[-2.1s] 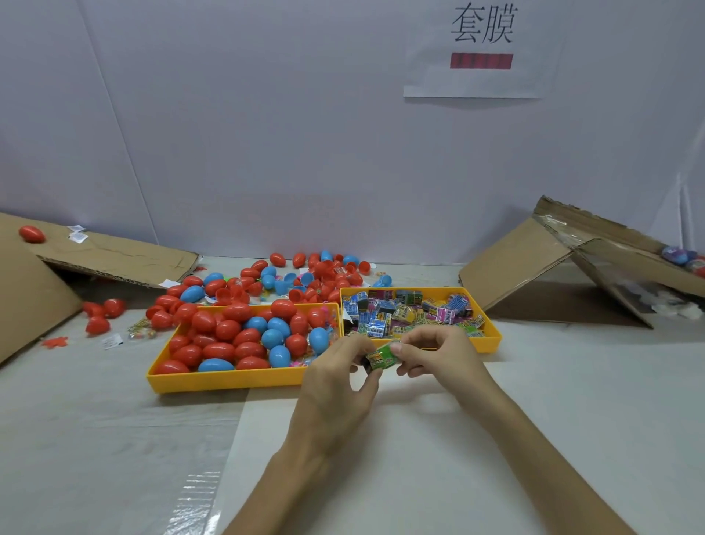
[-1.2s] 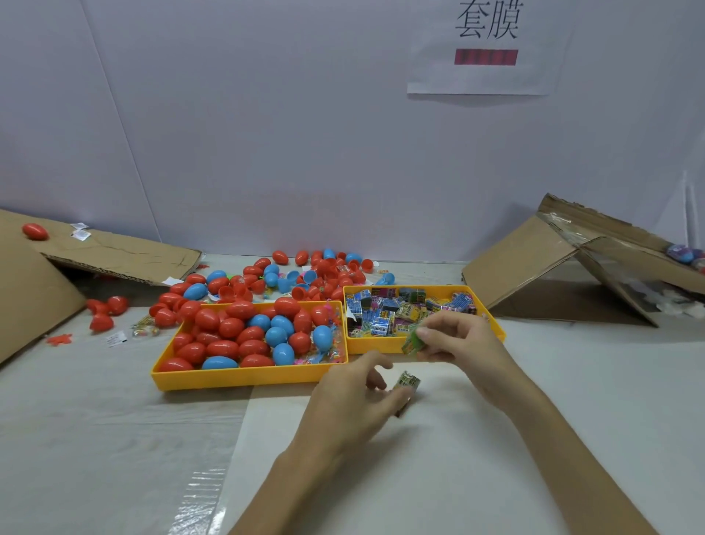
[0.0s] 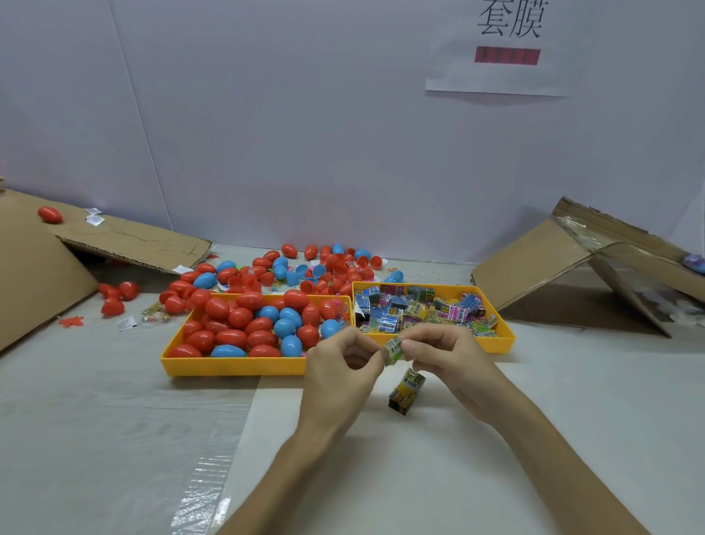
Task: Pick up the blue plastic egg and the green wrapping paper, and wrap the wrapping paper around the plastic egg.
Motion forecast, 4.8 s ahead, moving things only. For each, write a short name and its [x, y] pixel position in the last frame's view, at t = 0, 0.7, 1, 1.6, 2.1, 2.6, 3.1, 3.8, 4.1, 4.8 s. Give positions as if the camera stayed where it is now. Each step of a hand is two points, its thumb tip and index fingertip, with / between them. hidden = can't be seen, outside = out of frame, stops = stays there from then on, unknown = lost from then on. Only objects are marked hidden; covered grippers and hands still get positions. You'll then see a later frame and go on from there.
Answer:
blue plastic egg: [331, 330] [331, 330] [331, 330] [331, 330] [331, 330] [338, 337] [351, 318] [378, 332] [380, 336] [380, 343]
green wrapping sleeve: [393, 350] [387, 351] [388, 355] [387, 350] [394, 353] [406, 337] [404, 335] [395, 332] stops
left hand: [389, 351]/[385, 356] [377, 351]/[378, 344] [383, 356]/[386, 346] [374, 347]/[380, 322] [383, 346]/[376, 311] [329, 333]/[334, 312] [355, 325]/[345, 306] [376, 335]/[375, 323] [382, 339]/[379, 319] [391, 350]/[386, 326]
right hand: [402, 347]/[393, 345] [396, 349]/[392, 348] [394, 354]/[393, 354] [396, 345]/[386, 342] [399, 345]/[393, 350] [411, 329]/[405, 336] [410, 333]/[403, 334] [405, 334]/[398, 322] [405, 337]/[399, 327] [399, 341]/[400, 331]

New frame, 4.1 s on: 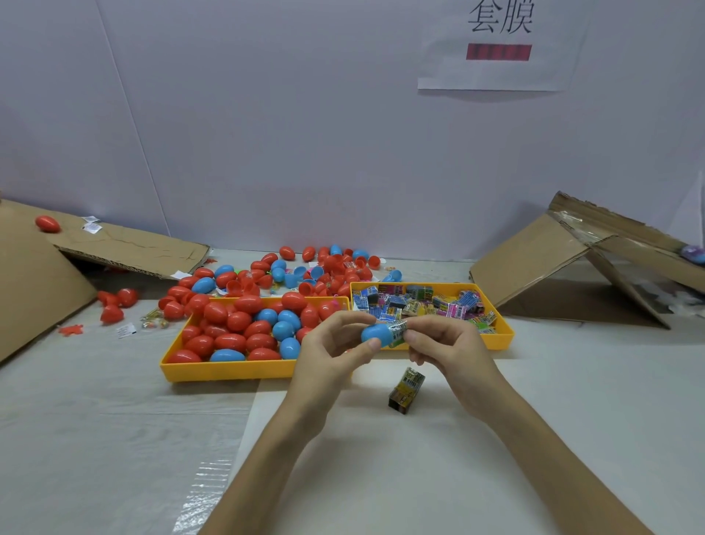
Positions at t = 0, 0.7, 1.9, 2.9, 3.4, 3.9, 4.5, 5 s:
green wrapping sleeve: [395, 333] [392, 335] [388, 337] [389, 339] [392, 336] [384, 322] [381, 320] [379, 315]
left hand: [379, 339]/[376, 319] [389, 350]/[383, 325] [380, 347]/[384, 320] [380, 348]/[385, 320] [387, 350]/[390, 324] [383, 341]/[370, 320] [381, 335]/[377, 320] [369, 325]/[383, 317]
right hand: [403, 336]/[396, 326] [397, 340]/[398, 330] [395, 339]/[397, 330] [395, 339]/[394, 333] [393, 342]/[394, 323] [396, 330]/[412, 311] [385, 344]/[394, 331] [383, 343]/[396, 314]

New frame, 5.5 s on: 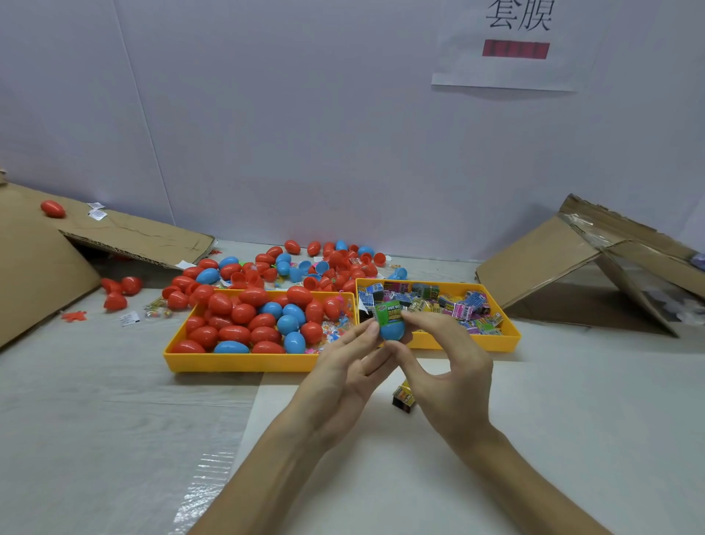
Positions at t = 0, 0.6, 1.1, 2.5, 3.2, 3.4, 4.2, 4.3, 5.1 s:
left hand: [381, 323]/[396, 314] [382, 324]/[397, 319] [381, 324]/[406, 320] [383, 321]/[407, 322] [385, 320]/[409, 319] [385, 320]/[412, 325] [402, 329]/[384, 315] [387, 317]/[388, 311] [379, 320]/[383, 313]
right hand: [393, 340]/[405, 316] [394, 342]/[404, 314] [392, 341]/[402, 313] [395, 343]/[399, 311] [394, 342]/[402, 306] [399, 341]/[403, 314] [393, 341]/[398, 299] [392, 339]/[395, 302] [394, 338]/[403, 301]

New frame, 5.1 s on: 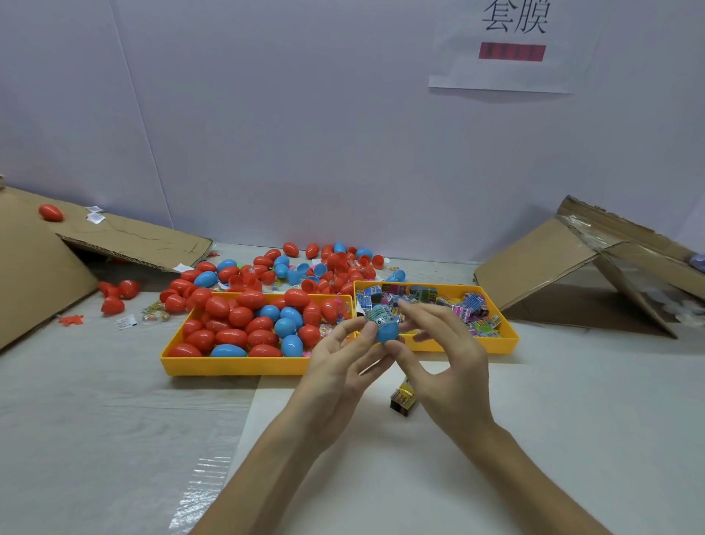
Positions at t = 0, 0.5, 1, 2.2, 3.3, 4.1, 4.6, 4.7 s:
blue plastic egg: [384, 328] [386, 329] [382, 334] [397, 335] [367, 319] [383, 329] stops
green wrapping sleeve: [382, 320] [384, 322] [382, 328] [396, 332] [366, 315] [382, 326] stops
left hand: [376, 323]/[380, 315] [378, 328]/[385, 315] [381, 328]/[380, 314] [404, 345]/[398, 308] [377, 327]/[365, 296] [381, 327]/[382, 303] [379, 325]/[380, 297] [385, 325]/[378, 293]
right hand: [391, 341]/[400, 304] [394, 344]/[397, 315] [403, 336]/[400, 326] [414, 336]/[417, 343] [404, 337]/[408, 321] [395, 344]/[399, 317] [398, 334]/[391, 315] [405, 322]/[396, 308]

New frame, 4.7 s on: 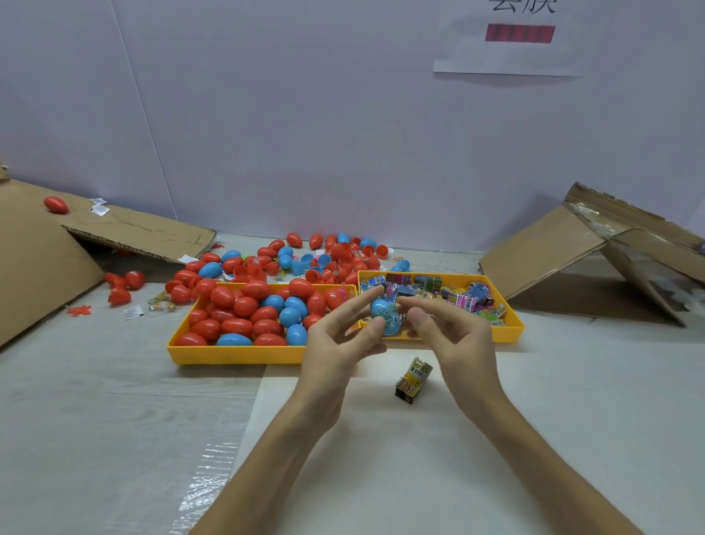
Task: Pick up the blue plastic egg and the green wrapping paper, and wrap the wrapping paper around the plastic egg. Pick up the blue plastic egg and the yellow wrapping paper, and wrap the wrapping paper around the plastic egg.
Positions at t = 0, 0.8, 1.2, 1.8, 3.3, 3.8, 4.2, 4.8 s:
blue plastic egg: [384, 315] [398, 321] [399, 322] [398, 323] [395, 320] [438, 300] [582, 193] hidden
green wrapping sleeve: [388, 317] [399, 319] [400, 320] [399, 320] [396, 320] [437, 301] [582, 193] hidden
left hand: [390, 313]/[383, 281] [394, 314]/[409, 297] [397, 318]/[409, 298] [394, 318]/[404, 295] [390, 315]/[398, 298] [429, 398]/[427, 376] [403, 379]/[416, 363] [403, 380]/[413, 363]
right hand: [410, 310]/[401, 296] [410, 319]/[408, 321] [414, 318]/[408, 320] [415, 318]/[406, 320] [408, 312]/[398, 300] [449, 299]/[443, 296] [579, 200]/[558, 203] [407, 357]/[418, 363]

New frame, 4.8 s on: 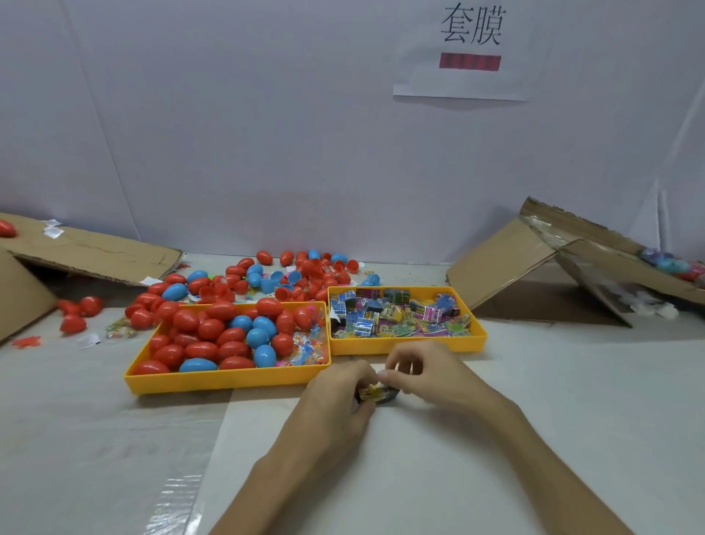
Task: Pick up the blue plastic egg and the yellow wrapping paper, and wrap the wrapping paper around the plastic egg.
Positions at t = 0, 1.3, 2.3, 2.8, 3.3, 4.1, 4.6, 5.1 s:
yellow wrapping sleeve: [377, 390] [383, 390] [384, 385] [370, 364] [370, 354] [366, 355] [367, 354] [364, 362]
left hand: [372, 396]/[382, 378] [375, 399]/[381, 368] [379, 375]/[384, 380] [367, 360]/[366, 362] [362, 358]/[361, 361] [363, 357]/[359, 354] [356, 352]/[359, 345] [352, 356]/[354, 350]
right hand: [376, 372]/[387, 378] [400, 377]/[394, 369] [391, 372]/[374, 355] [371, 359]/[375, 358] [380, 351]/[374, 352] [378, 353]/[373, 355] [373, 353]/[362, 347] [370, 356]/[361, 357]

